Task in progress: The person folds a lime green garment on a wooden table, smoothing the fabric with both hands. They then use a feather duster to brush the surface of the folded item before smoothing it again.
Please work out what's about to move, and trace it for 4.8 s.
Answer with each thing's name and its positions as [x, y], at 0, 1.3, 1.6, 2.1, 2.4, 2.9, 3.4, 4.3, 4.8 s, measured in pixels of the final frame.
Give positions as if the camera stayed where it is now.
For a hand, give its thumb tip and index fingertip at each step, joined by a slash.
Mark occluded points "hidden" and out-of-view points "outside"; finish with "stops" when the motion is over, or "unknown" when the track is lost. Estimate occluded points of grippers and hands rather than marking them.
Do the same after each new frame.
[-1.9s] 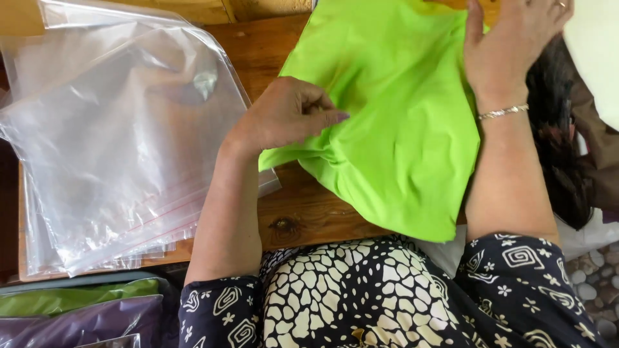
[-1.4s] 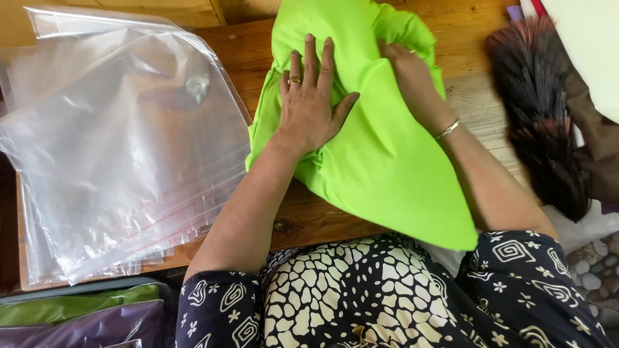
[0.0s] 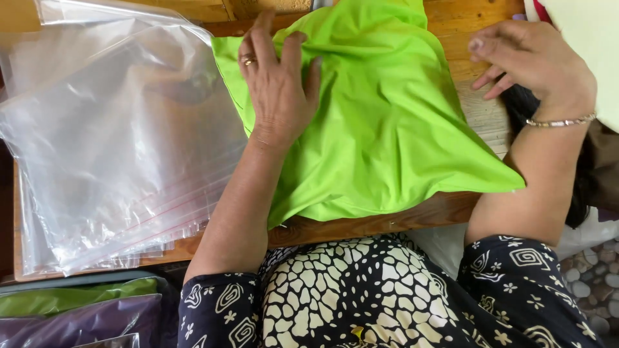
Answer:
lime green fabric cushion: [358, 116] [377, 117] [382, 114] [378, 121] [360, 147] [361, 110] [349, 91] [357, 67] [353, 102]
left hand: [319, 68]/[301, 40] [347, 98]/[308, 107] [365, 102]/[340, 43] [338, 114]/[330, 105] [355, 121]/[332, 54] [344, 86]/[321, 35] [326, 84]/[324, 61] [338, 167]/[349, 104] unknown
right hand: [457, 57]/[465, 53] [428, 64]/[448, 35] [420, 74]/[454, 58] [411, 62]/[437, 24] [349, 119]/[349, 79] [445, 88]/[486, 23] [426, 68]/[427, 31] [397, 142]/[404, 94] unknown

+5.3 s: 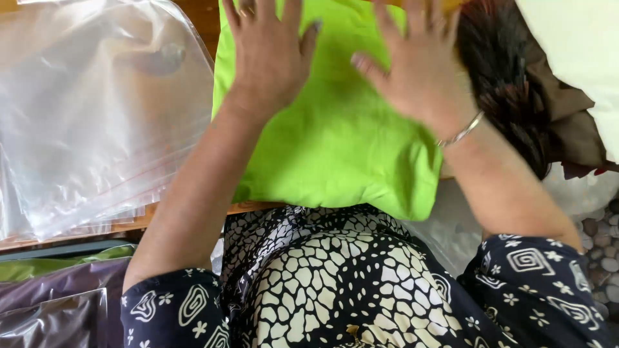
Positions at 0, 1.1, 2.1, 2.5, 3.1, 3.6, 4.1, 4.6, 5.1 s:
lime green fabric cushion: [329, 106] [318, 107] [336, 97] [333, 100] [340, 101] [342, 97] [347, 92] stops
dark feather duster: [503, 87] [503, 87] [496, 70] [331, 93] [332, 40] [415, 17] [434, 35] [425, 61] [377, 83]

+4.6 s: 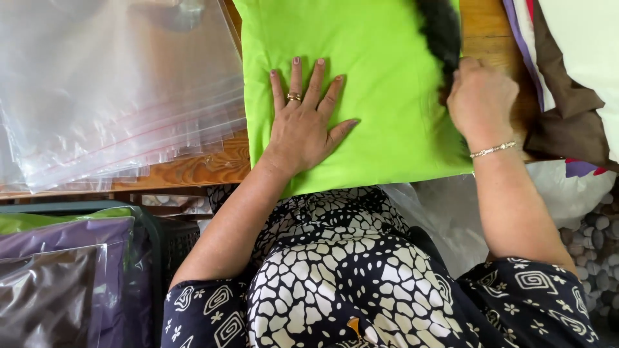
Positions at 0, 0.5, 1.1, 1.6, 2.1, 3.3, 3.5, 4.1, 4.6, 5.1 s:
lime green fabric cushion: [358, 77] [354, 80] [362, 78] [363, 70] [360, 77] [361, 76] [364, 55] [366, 56] [360, 83] [355, 93]
dark feather duster: [445, 43] [396, 62] [398, 57] [310, 96] [372, 34] [405, 4] [319, 77] [316, 67] [466, 42] [422, 47]
left hand: [357, 121]/[342, 72] [354, 124]/[339, 76] [360, 134]/[347, 81] [357, 138]/[347, 87] [359, 131]/[348, 84] [362, 130]/[351, 81] [362, 128]/[350, 93] [365, 123]/[352, 84] [314, 56]/outside [283, 40]/[270, 43]
right hand: [455, 75]/[460, 75] [427, 98]/[419, 83] [430, 90]/[423, 82] [349, 102]/[338, 91] [408, 62]/[402, 51] [427, 33]/[424, 17] [362, 80]/[349, 73] [378, 77]/[358, 68] [451, 79]/[478, 77] [421, 82]/[443, 73]

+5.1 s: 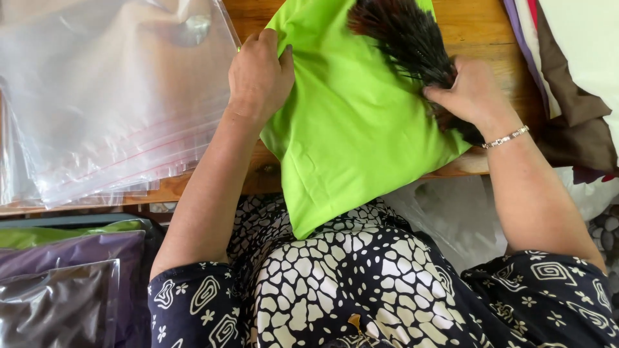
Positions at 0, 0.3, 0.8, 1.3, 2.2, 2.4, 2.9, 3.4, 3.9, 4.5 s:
lime green fabric cushion: [358, 102] [353, 84] [356, 94] [351, 90] [364, 69] [351, 74] [338, 82] [355, 75] [361, 76] [363, 82]
dark feather duster: [426, 58] [447, 28] [366, 70] [367, 74] [358, 103] [477, 80] [438, 75] [424, 41] [485, 52] [474, 38]
left hand: [286, 50]/[273, 54] [301, 98]/[284, 108] [351, 104]/[320, 51] [347, 108]/[327, 62] [345, 103]/[322, 58] [344, 99]/[318, 51] [328, 93]/[296, 50] [369, 122]/[364, 116] [344, 85]/[323, 40] [345, 88]/[324, 43]
right hand: [423, 91]/[445, 81] [429, 51]/[438, 45] [405, 88]/[390, 65] [412, 107]/[409, 93] [397, 127]/[391, 118] [484, 93]/[486, 86] [433, 110]/[454, 99] outside/[433, 0] [501, 74]/[491, 39] [498, 68]/[488, 41]

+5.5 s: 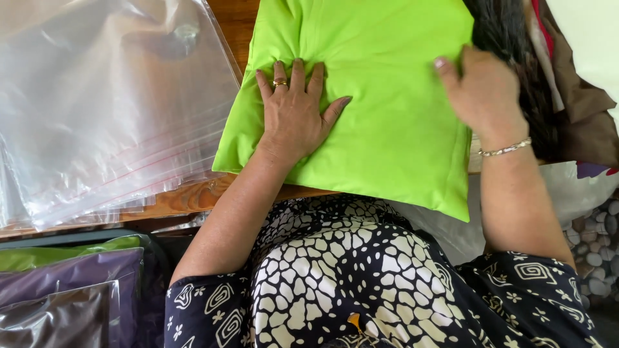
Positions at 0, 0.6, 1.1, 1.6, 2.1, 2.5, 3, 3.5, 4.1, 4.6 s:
lime green fabric cushion: [353, 87] [352, 75] [347, 73] [341, 62] stops
left hand: [346, 96]/[319, 61] [338, 98]/[301, 54] [350, 39]/[322, 5] [340, 35]/[315, 5] [342, 44]/[316, 9] [337, 68]/[318, 14] [330, 70]/[318, 15] [326, 89]/[318, 17] [340, 72]/[317, 18] [333, 76]/[318, 18]
right hand: [435, 60]/[468, 42] [427, 45]/[431, 2] [338, 34]/outside [327, 24]/outside [326, 31]/outside [330, 27]/outside [347, 86]/[347, 6] [348, 88]/[344, 10] [340, 92]/[343, 8] [334, 80]/[344, 7]

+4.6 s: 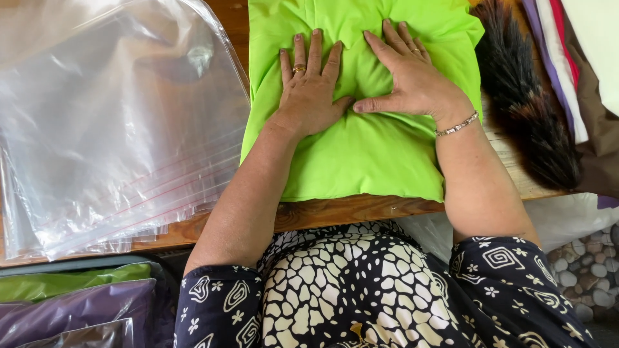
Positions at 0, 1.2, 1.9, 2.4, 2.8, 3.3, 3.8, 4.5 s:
left hand: [351, 101]/[338, 41] [353, 94]/[344, 37] [350, 91]/[352, 42] [350, 89]/[353, 52] [352, 88]/[353, 52] stops
right hand: [355, 109]/[367, 32] [362, 91]/[367, 31] [362, 87]/[368, 30] stops

